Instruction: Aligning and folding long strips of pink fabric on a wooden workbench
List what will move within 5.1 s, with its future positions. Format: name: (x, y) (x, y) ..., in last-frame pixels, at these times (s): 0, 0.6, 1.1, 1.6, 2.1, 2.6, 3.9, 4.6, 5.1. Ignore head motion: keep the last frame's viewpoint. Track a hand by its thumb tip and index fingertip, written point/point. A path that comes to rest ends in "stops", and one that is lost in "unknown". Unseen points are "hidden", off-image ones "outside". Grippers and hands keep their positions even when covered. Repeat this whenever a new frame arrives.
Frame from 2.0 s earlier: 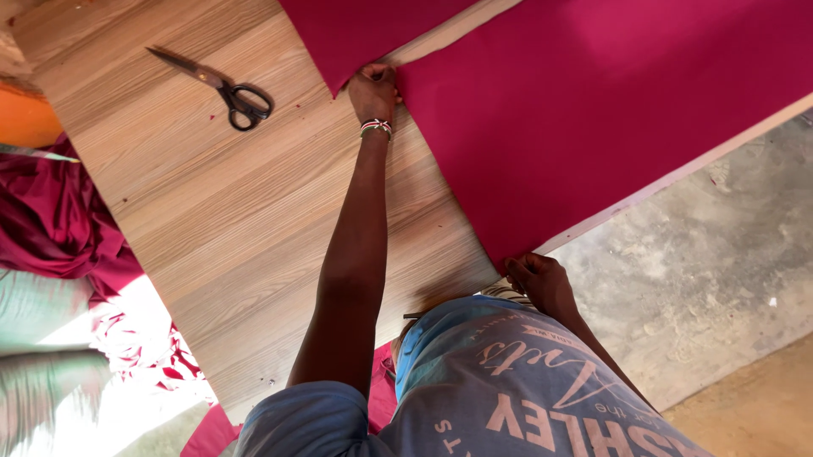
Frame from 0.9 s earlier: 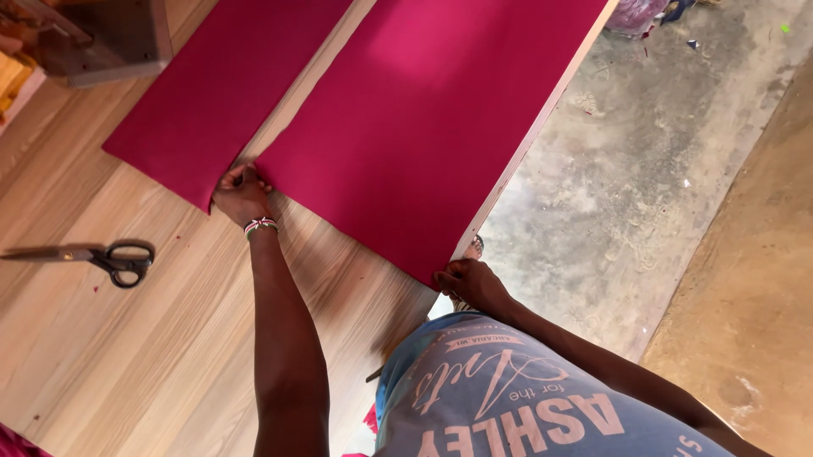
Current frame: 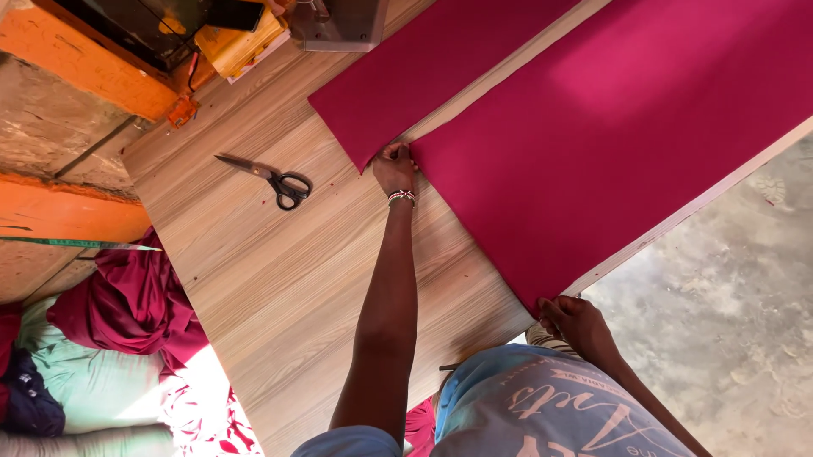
pink fabric panel: (610, 133) (611, 135) (624, 130) (626, 123) (588, 138) (561, 144) (550, 153) stops
left hand: (406, 145)/(407, 144) (401, 149)/(402, 150) (405, 152)/(404, 145) (396, 148)/(398, 147) (405, 169)/(386, 167) (451, 205)/(424, 194) (441, 211)/(421, 198) (441, 211)/(422, 198) (401, 180)/(384, 168)
right hand: (539, 303)/(544, 324) (539, 307)/(544, 327) (539, 300)/(540, 321) (546, 290)/(547, 316) (555, 286)/(551, 309) (553, 282)/(550, 305) (513, 285)/(522, 272) (497, 280)/(498, 270) (514, 267)/(504, 278)

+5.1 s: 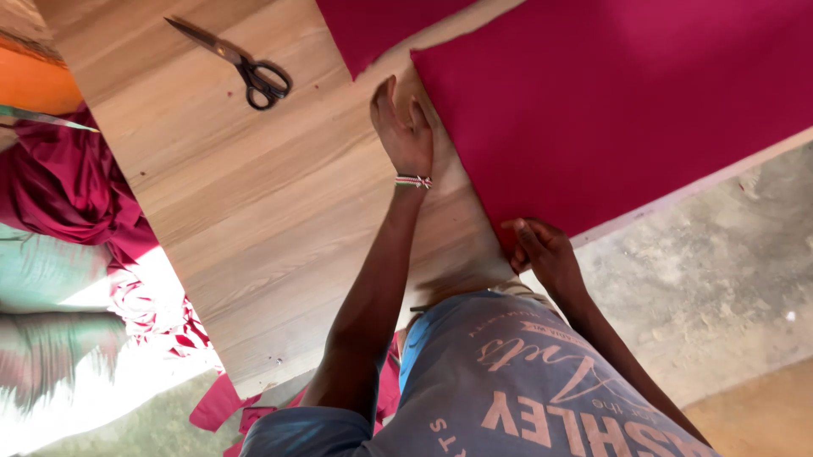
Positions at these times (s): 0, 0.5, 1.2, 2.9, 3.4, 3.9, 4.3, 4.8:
pink fabric panel: (381, 25) outside outside (756, 183) (767, 164) (797, 113) (718, 117) (674, 98)
left hand: (410, 99)/(391, 79) (377, 64)/(377, 45) (432, 89)/(448, 74) (650, 92)/(645, 93) (615, 85)/(599, 85) (526, 70)/(516, 67) (464, 74)/(463, 74) (438, 62)/(440, 60)
right hand: (518, 221)/(502, 230) (534, 207)/(521, 213) (534, 193)/(519, 191) unknown

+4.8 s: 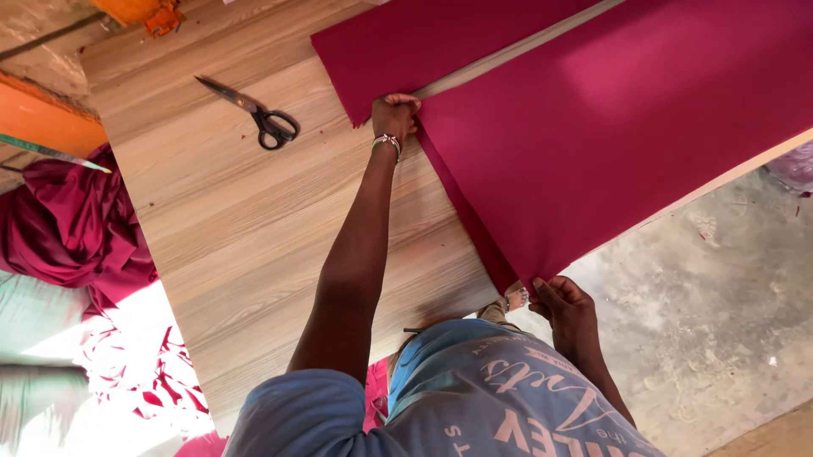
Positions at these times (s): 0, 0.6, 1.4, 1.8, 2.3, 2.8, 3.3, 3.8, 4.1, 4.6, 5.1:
pink fabric panel: (610, 121) (593, 125) (577, 137) (572, 151) (564, 154) (557, 145) (552, 151) (550, 151) (555, 145) (567, 142) (613, 129)
left hand: (419, 103)/(420, 102) (419, 104)/(418, 103) (414, 113)/(416, 110) (412, 111)/(412, 110) (412, 110)/(412, 110) (409, 98)/(411, 96) (404, 111)/(404, 110) (399, 119)/(405, 116) (400, 117)/(405, 114) (410, 116)/(403, 119) (406, 120)/(400, 121)
right hand: (535, 281)/(538, 284) (524, 283)/(531, 287) (515, 283)/(525, 289) (509, 283)/(519, 290) (523, 279)/(533, 284) (531, 284)/(536, 290) (503, 285)/(508, 292) stops

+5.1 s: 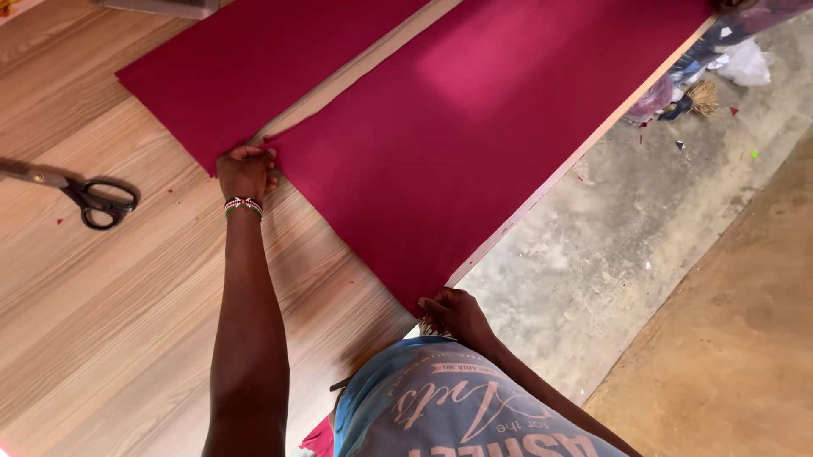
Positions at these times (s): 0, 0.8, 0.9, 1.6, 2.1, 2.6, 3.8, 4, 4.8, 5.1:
pink fabric panel: (483, 127) (449, 139) (447, 140) (446, 143) (445, 147) (450, 144) (454, 133) (455, 125) (471, 111) (471, 111)
pink fabric panel: (260, 63) (260, 63) (260, 63) (260, 63) (260, 63) (260, 63) (260, 63) (260, 63) (299, 20) (333, 11)
left hand: (275, 152)/(268, 154) (275, 148)/(275, 153) (275, 147)/(276, 154) (282, 145)/(276, 156) (284, 143)/(276, 157) (282, 140)/(278, 156) (290, 145)/(281, 153) (284, 140)/(278, 149) (202, 137)/(209, 131) (234, 121)/(234, 118)
right hand: (419, 302)/(430, 312) (423, 297)/(433, 314) (424, 297)/(435, 314) (422, 299)/(430, 320) (424, 296)/(431, 316) (425, 294)/(431, 312) (423, 295)/(432, 312) (427, 287)/(437, 314) (438, 305)/(436, 308) (424, 283)/(422, 293)

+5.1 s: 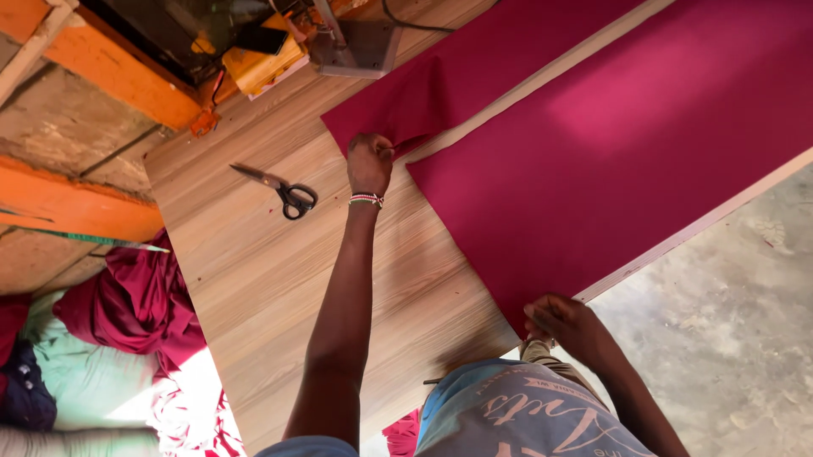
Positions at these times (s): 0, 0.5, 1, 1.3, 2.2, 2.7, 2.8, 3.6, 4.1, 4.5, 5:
pink fabric panel: (476, 63) (567, 98) (624, 178) (622, 178) (630, 153) (567, 162) (565, 163) (544, 171) (545, 178) (542, 185) (536, 191)
left hand: (390, 152)/(390, 149) (540, 228)/(542, 223) (477, 195)/(473, 188) (427, 175)/(425, 172) (418, 166)/(414, 166) (421, 167)/(419, 163) (421, 170)/(419, 167) (419, 166)/(418, 169) (418, 170)/(417, 172) stops
right hand: (530, 310)/(527, 320) (551, 222)/(547, 222) (614, 289)/(602, 297) (588, 326)/(594, 347) (526, 329)/(534, 345) (540, 318)/(546, 329) (544, 317)/(549, 329) (550, 316)/(553, 332) (546, 318)/(548, 334) (542, 320)/(546, 337) (535, 320)/(542, 339)

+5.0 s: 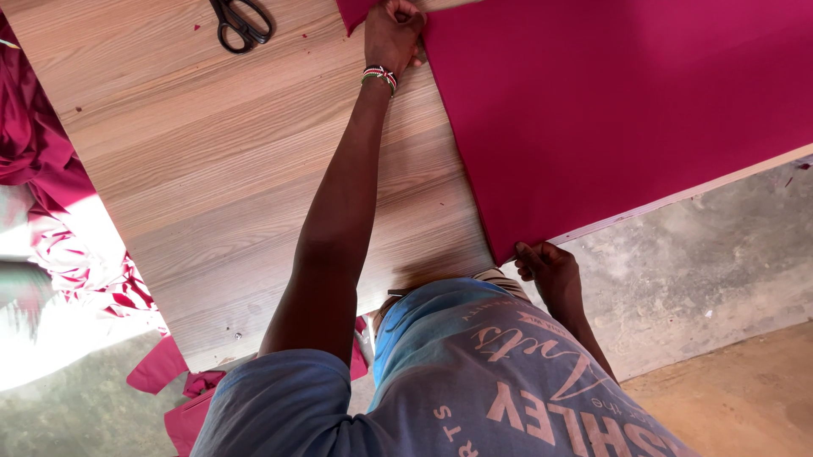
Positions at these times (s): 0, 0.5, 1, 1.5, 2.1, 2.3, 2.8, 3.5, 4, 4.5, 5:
pink fabric panel: (603, 102) (600, 111) (635, 77) (660, 57) (746, 60) stops
pink fabric panel: (353, 11) (353, 11) (353, 11) (353, 11) outside outside hidden hidden hidden hidden hidden
left hand: (420, 19)/(420, 21) (417, 20)/(418, 20) (420, 11)/(417, 13) (413, 10)/(418, 8) (360, 10)/outside outside outside (607, 206)/(694, 222) (534, 4)/outside outside outside
right hand: (519, 246)/(518, 265) (517, 246)/(516, 265) (521, 243)/(519, 264) (523, 239)/(517, 257) (518, 243)/(522, 267) (519, 251)/(518, 261) (530, 253)/(523, 255) outside/(810, 134) (740, 331)/(723, 317) (658, 321)/(638, 323) (746, 336)/(719, 341)

